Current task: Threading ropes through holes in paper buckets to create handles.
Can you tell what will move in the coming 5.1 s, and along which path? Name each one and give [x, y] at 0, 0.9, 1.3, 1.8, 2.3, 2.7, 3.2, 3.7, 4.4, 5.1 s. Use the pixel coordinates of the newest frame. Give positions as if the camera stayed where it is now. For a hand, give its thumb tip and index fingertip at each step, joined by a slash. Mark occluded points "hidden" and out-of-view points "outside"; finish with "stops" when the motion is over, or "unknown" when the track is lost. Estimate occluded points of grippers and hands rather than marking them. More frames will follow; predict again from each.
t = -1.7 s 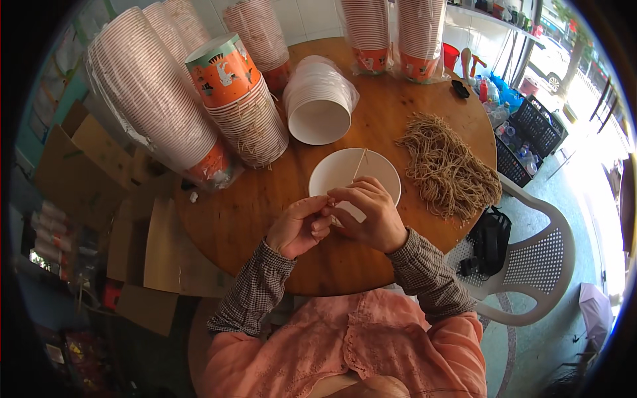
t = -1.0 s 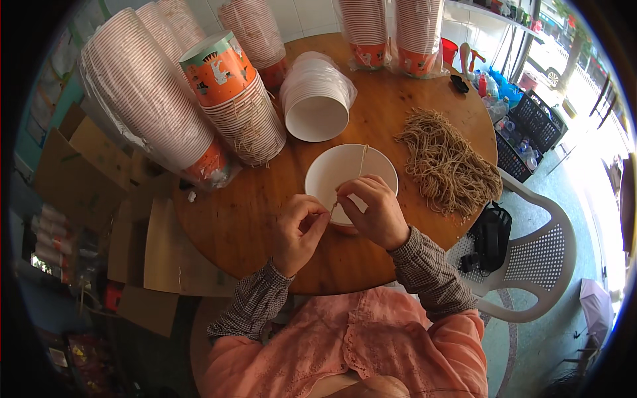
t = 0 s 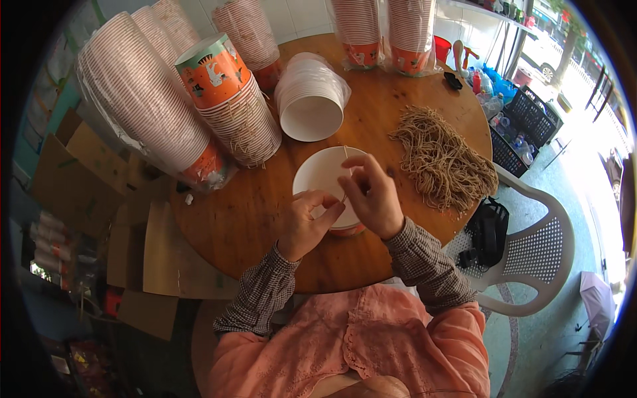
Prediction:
orange paper bucket: [336, 185] [341, 178] [331, 164] [200, 47] [212, 71] stops
tan twine rope: [348, 173] [353, 132] [347, 121] hidden hidden hidden hidden hidden hidden hidden
tan twine rope: hidden hidden hidden hidden hidden hidden hidden [412, 138] [387, 174] [380, 156]
left hand: [340, 205]/[338, 203] [336, 213]/[329, 208] [350, 184]/[343, 181] [181, 79]/[186, 80] [282, 173]/[283, 175] [301, 157]/[304, 157] [327, 163]/[330, 164] [330, 163]/[331, 164] [335, 173]/[342, 175] [316, 164]/[322, 165]
right hand: [349, 177]/[352, 165] [377, 223]/[375, 210] [368, 235]/[361, 216] [379, 227]/[377, 217] [381, 211]/[378, 205] [412, 148]/[420, 152] [414, 149]/[422, 155] [411, 139]/[410, 140] [343, 180]/[345, 169] [357, 168]/[355, 164]

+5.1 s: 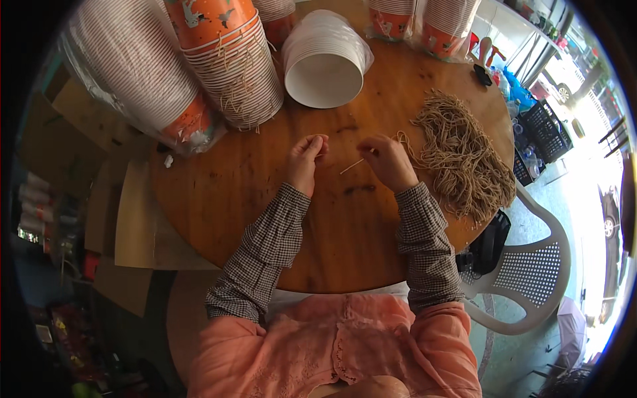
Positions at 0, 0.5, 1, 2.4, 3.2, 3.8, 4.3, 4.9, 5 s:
orange paper bucket: [323, 79] [323, 79] [323, 79] [323, 79] [325, 83] [312, 107] stops
tan twine rope: [398, 139] [394, 141] [395, 141] [400, 122] [408, 125] [398, 138] [391, 164] [384, 157] [382, 153]
left hand: [320, 136]/[327, 138] [329, 135]/[336, 151] [337, 144]/[334, 157] [295, 99]/[287, 99] [301, 104]/[296, 103] [319, 138]/[300, 115] [321, 141]/[316, 128] [310, 143]/[305, 152] [309, 142]/[305, 150]
right hand: [369, 149]/[367, 143] [354, 157]/[356, 153] [351, 154]/[356, 150] [376, 81]/[372, 83] [378, 88]/[374, 91] [361, 124]/[357, 126] [335, 144]/[335, 141] [329, 152]/[329, 146] [330, 152]/[330, 146]

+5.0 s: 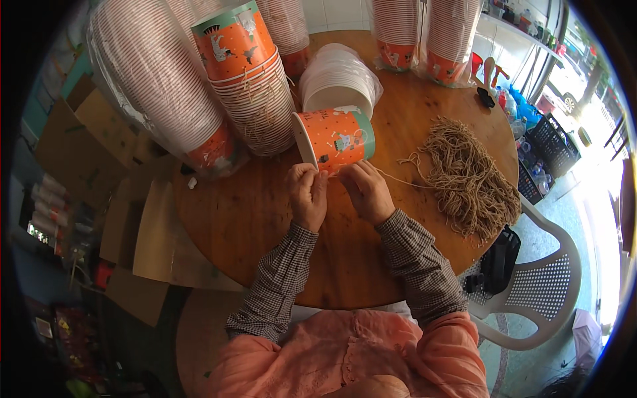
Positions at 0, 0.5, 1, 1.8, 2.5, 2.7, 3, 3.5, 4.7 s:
tan twine rope: [392, 179] [400, 189] [398, 189] [396, 190] [397, 191] [398, 191] [397, 189] [399, 179] [419, 189]
left hand: [327, 170]/[323, 177] [333, 174]/[330, 174] [331, 175]/[330, 173] [331, 175]/[326, 160] [340, 179]/[333, 165] [342, 181]/[338, 172] [335, 175]/[329, 171] [318, 170]/[310, 177] [363, 164]/[356, 139]
right hand: [345, 179]/[345, 173] [346, 178]/[348, 172] [342, 179]/[343, 176] [346, 169]/[349, 167] [343, 171]/[347, 168] [343, 173]/[347, 167] [344, 173]/[347, 163] [354, 176]/[353, 169] [374, 182]/[375, 178]

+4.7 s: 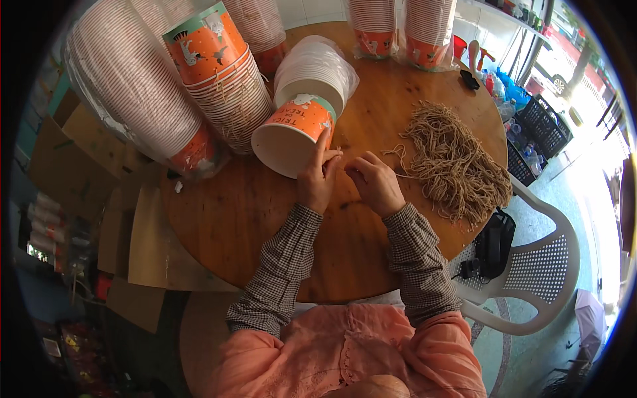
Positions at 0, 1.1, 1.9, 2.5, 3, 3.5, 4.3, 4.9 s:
orange paper bucket: [295, 135] [298, 140] [289, 150] [302, 148] [304, 142] [304, 140] [297, 139] [302, 138]
tan twine rope: [400, 176] [350, 160] [356, 153] [349, 155] [347, 190] [344, 188] [347, 184] [344, 183]
left hand: [340, 154]/[330, 130] [344, 165]/[337, 134] [337, 158]/[335, 155] [336, 158]/[333, 154] [335, 158]/[342, 157] [333, 156]/[338, 154] [336, 162]/[338, 155] [332, 159]/[335, 158]
right hand: [353, 171]/[354, 168] [353, 163]/[354, 157] [368, 154]/[370, 152] [364, 156]/[365, 150] [342, 157]/[343, 150] [344, 160]/[345, 154] [349, 163]/[351, 156] [349, 165]/[348, 160]

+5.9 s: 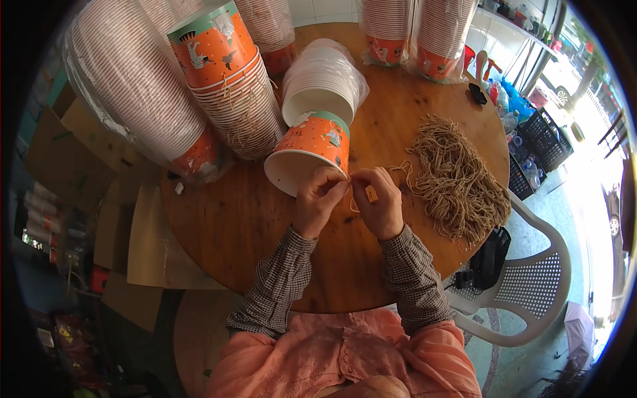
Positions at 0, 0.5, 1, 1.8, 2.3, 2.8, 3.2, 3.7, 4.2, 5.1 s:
orange paper bucket: [310, 153] [314, 156] [314, 155] [309, 154] [307, 155] [311, 155] [316, 157] [319, 158] [339, 153] [324, 169]
tan twine rope: [351, 202] [354, 202] [351, 203] [347, 184] [340, 181] [340, 193] [343, 203] [380, 225] [358, 265] [348, 250]
left hand: [345, 182]/[346, 181] [339, 175]/[348, 178] [349, 182]/[352, 177] [336, 175]/[337, 169] [320, 168]/[322, 163] [305, 171]/[308, 172] [334, 197]/[343, 203] [349, 189]/[352, 193] [357, 198]/[361, 197] [291, 190]/[287, 184]
right hand: [358, 182]/[358, 175] [355, 185]/[354, 168] [358, 179]/[357, 172] [356, 182]/[355, 186] [353, 187]/[354, 192] [347, 195]/[349, 202] [344, 210]/[344, 213] [360, 247]/[363, 241] [366, 303]/[365, 297] [381, 251]/[382, 248]

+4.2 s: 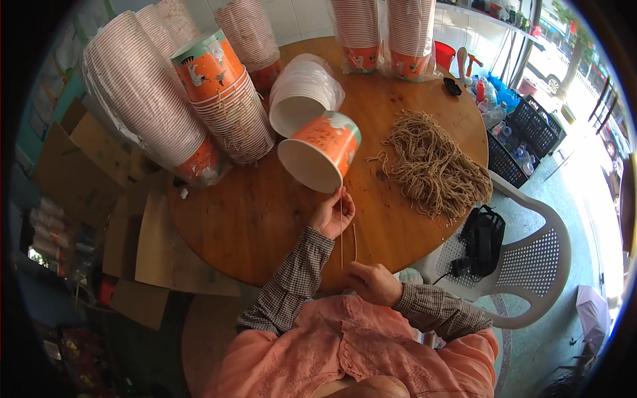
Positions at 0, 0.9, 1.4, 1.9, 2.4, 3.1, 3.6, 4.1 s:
orange paper bucket: [320, 150] [308, 166] [288, 157] [280, 147] [284, 149] [284, 149] [282, 147] [314, 165]
tan twine rope: [342, 247] [323, 223] [288, 207] [286, 203] [310, 222] [314, 228] [303, 224] [330, 201]
left hand: [338, 187]/[342, 187] [278, 184]/[275, 179] [326, 226]/[319, 232] [320, 225]/[316, 224] [307, 218]/[306, 220] [315, 226]/[312, 225] [267, 157]/[264, 148] [323, 198]/[322, 189]
right hand: [351, 280]/[349, 275] [353, 222]/[354, 219] [330, 236]/[331, 233] [328, 231]/[331, 228] [328, 229]/[332, 229] [324, 232]/[328, 230] [332, 214]/[334, 217] [337, 205]/[340, 201]

